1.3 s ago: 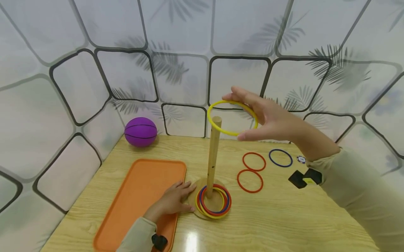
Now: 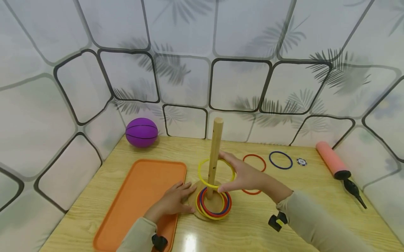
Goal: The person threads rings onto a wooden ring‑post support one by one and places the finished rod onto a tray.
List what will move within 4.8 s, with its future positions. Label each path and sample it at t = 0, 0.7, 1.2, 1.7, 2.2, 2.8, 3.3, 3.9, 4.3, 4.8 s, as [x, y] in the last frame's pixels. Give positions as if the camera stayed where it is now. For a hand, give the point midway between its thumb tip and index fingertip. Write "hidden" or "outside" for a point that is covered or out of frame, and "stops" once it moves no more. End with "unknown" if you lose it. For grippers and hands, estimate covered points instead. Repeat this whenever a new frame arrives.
yellow ring: [217, 173] [215, 196] [215, 201] stops
red ring: [251, 182] [251, 182] [251, 182] [251, 182] [251, 182] [251, 182] [250, 182] [251, 181] [251, 182] [253, 171]
right hand: [214, 169] [213, 189] [213, 194] [216, 194] [233, 185] [253, 182] [250, 183] [250, 182] [250, 181] [253, 170]

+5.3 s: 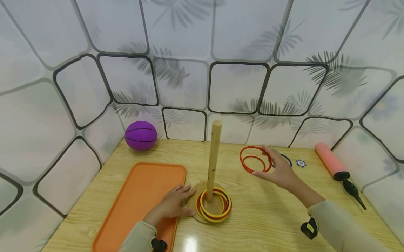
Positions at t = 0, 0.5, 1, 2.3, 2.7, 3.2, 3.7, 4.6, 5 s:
red ring: [256, 160] [262, 144] [255, 123] [219, 147] [216, 171] [216, 190] [216, 202] stops
right hand: [257, 159] [267, 139] [262, 117] [224, 140] [220, 164] [219, 183] [218, 196] [235, 178] [251, 166]

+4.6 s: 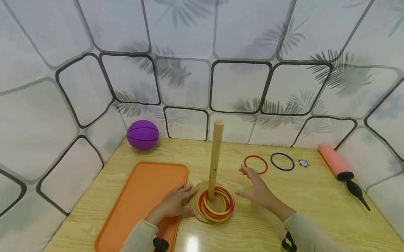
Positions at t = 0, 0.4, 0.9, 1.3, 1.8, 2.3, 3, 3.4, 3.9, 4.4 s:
red ring: [256, 165] [256, 165] [255, 164] [256, 164] [255, 167] [257, 169] [259, 164] [259, 154] [258, 134] [243, 122]
right hand: [237, 177] [254, 165] [253, 163] [253, 162] [254, 164] [253, 168] [253, 163] [252, 153] [250, 133] [235, 123]

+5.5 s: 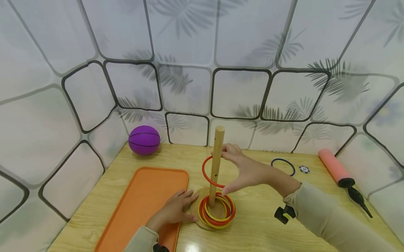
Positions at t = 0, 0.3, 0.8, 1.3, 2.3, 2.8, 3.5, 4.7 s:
red ring: [220, 172] [219, 180] [218, 196] [219, 205] stops
right hand: [216, 172] [214, 181] [213, 195] [215, 203] [244, 180] [274, 167] [279, 166] [281, 169]

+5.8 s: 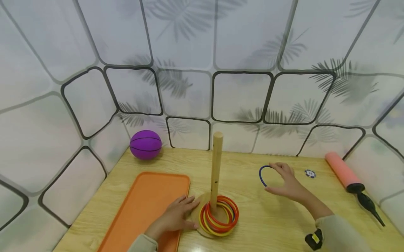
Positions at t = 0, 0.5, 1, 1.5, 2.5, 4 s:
blue ring: [273, 178] [266, 168] [259, 150] [249, 136] [218, 157] [219, 212]
right hand: [267, 175] [259, 164] [252, 145] [243, 132] [214, 154] [214, 204]

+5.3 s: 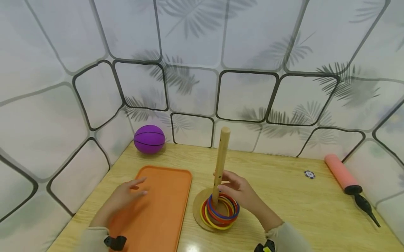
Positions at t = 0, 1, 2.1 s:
blue ring: [223, 206] [233, 206] [264, 207]
wooden ring post with round base: [218, 178] [227, 178] [263, 173]
orange tray: [150, 209] [151, 210] [197, 214]
left hand: [148, 184] [125, 196] [167, 199]
right hand: [217, 178] [223, 178] [256, 173]

